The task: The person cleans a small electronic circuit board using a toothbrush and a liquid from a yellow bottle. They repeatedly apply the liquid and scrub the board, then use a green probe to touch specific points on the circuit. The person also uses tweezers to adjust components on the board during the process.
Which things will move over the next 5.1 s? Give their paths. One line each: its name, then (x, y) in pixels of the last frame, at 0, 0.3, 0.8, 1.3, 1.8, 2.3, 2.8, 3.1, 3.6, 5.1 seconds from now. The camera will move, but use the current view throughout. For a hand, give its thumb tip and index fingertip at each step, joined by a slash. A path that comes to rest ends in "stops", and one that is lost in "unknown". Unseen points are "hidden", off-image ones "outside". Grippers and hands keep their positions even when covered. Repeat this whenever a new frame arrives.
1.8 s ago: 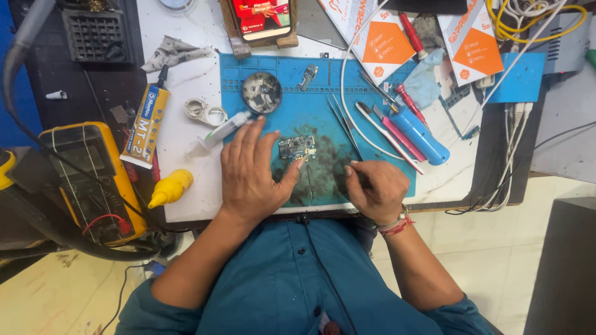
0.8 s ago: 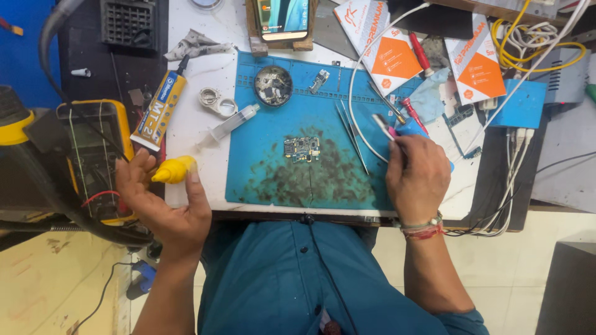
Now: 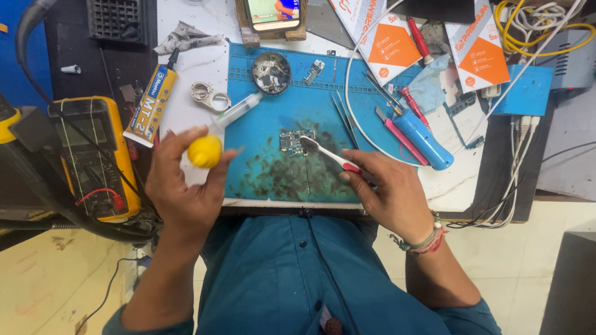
yellow squeeze bottle: (205, 151) (224, 134) (268, 148) (266, 147) (266, 149) (199, 151) (180, 156) stops
white and red toothbrush: (343, 163) (346, 163) (344, 173) (342, 174) (341, 173) (354, 161) (332, 151) (330, 156) (337, 158) (324, 133)
left hand: (228, 155)/(194, 133) (225, 142)/(212, 108) (258, 150)/(267, 133) (258, 148)/(265, 133) (256, 147)/(264, 134) (221, 156)/(194, 136) (215, 174)/(129, 164) (254, 203)/(216, 187) (295, 163)/(282, 135) (295, 165)/(283, 137)
right hand: (347, 176)/(346, 152) (347, 175)/(346, 155) (342, 182)/(338, 163) (340, 183)/(336, 165) (339, 183)/(335, 164) (351, 172)/(351, 156) (331, 161)/(330, 146) (329, 165)/(326, 150) (336, 168)/(326, 153) (326, 139)/(319, 129)

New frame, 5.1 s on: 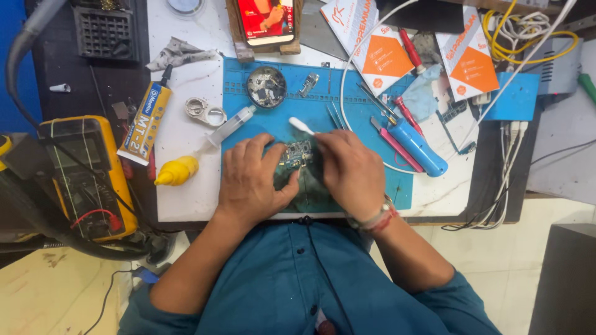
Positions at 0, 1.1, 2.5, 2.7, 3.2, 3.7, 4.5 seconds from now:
white and red toothbrush: (326, 144) (336, 168) (340, 177) (336, 172) (331, 174) stops
right hand: (327, 149)/(319, 138) (319, 169)/(308, 153) (316, 172)/(306, 157) (318, 170)/(306, 156) (314, 172)/(302, 155) (315, 176)/(304, 157) (318, 178)/(307, 158)

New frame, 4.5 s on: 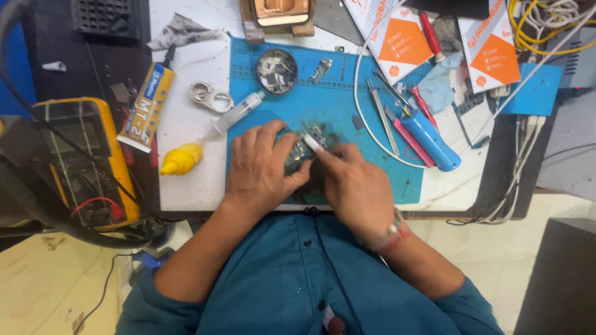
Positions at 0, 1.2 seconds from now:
white and red toothbrush: (340, 169) (355, 157)
right hand: (329, 171)/(317, 150) (342, 155)/(343, 142)

